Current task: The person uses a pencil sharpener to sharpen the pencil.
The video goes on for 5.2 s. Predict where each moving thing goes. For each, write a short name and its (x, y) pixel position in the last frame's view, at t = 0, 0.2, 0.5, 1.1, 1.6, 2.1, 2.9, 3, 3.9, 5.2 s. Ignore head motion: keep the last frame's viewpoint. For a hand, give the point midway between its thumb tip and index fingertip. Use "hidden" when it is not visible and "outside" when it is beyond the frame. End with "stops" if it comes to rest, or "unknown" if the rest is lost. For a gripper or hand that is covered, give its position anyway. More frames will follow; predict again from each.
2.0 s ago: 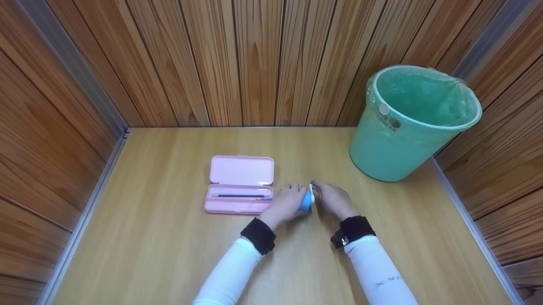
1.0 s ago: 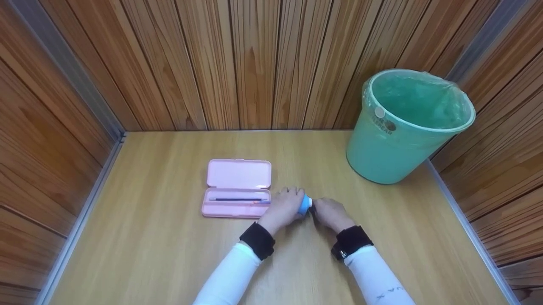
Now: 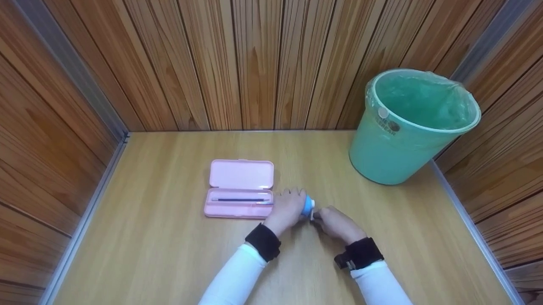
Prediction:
right hand: (317, 223) (318, 224) (321, 224) (321, 200) (320, 191) (318, 189) (316, 200) (316, 201) (320, 211) (323, 220)

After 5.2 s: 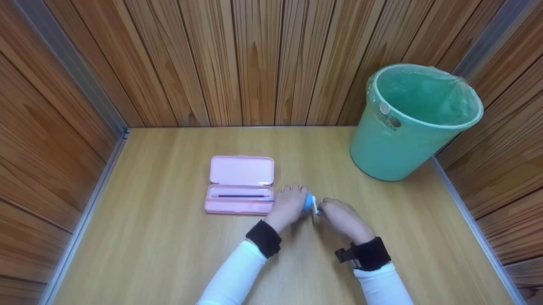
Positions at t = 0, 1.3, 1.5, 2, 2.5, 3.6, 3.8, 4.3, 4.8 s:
right hand: (324, 216) (322, 192) (322, 192) (318, 190) (317, 189) (318, 219) (319, 220) (322, 217) (324, 205)

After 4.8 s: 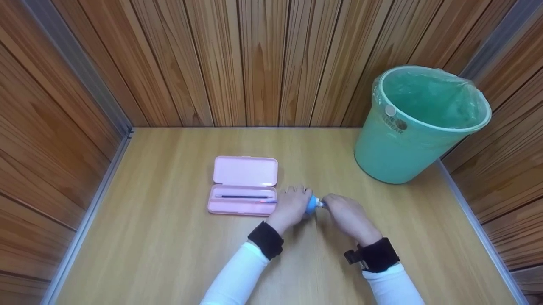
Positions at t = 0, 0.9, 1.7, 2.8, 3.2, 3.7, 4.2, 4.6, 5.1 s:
right hand: (328, 207) (323, 187) (320, 193) (321, 217) (321, 214) (326, 218) (328, 212) (328, 206) (325, 192)

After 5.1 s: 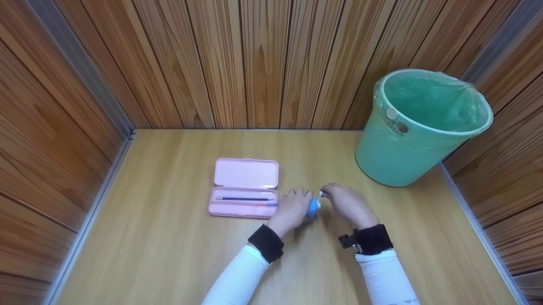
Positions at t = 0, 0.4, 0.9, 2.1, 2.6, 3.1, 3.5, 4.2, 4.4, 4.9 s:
right hand: (326, 195) (325, 191) (323, 190) (325, 218) (325, 222) (326, 222) (331, 221) (329, 202) (328, 199) (324, 190)

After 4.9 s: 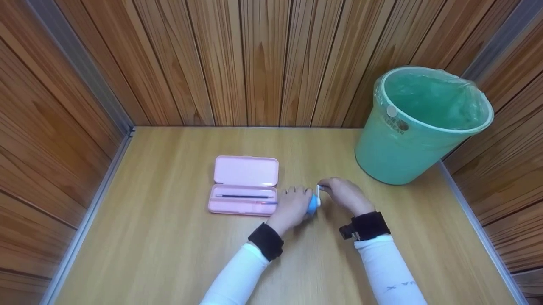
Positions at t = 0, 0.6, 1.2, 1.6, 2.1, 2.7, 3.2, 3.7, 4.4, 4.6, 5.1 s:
right hand: (324, 188) (324, 190) (326, 206) (324, 215) (325, 221) (329, 215) (327, 196) (324, 188) (324, 204) (326, 209) (324, 222)

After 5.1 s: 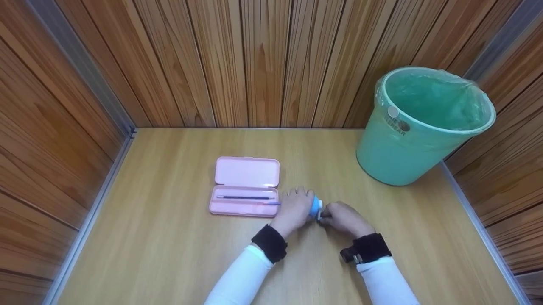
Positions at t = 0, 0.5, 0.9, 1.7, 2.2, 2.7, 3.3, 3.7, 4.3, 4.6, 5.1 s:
blue pencil with orange end: (271, 203) (271, 204) (272, 204) (272, 204) (272, 204) (272, 204) (271, 203) (271, 204) (289, 202) stops
left hand: (314, 206) (313, 204) (313, 203) (316, 204) (316, 206) (315, 206) (315, 207) (316, 202) (294, 202) stops
right hand: (325, 223) (330, 222) (330, 214) (327, 193) (324, 192) (325, 203) (323, 216) (326, 210) (302, 198) (293, 203) (295, 204)

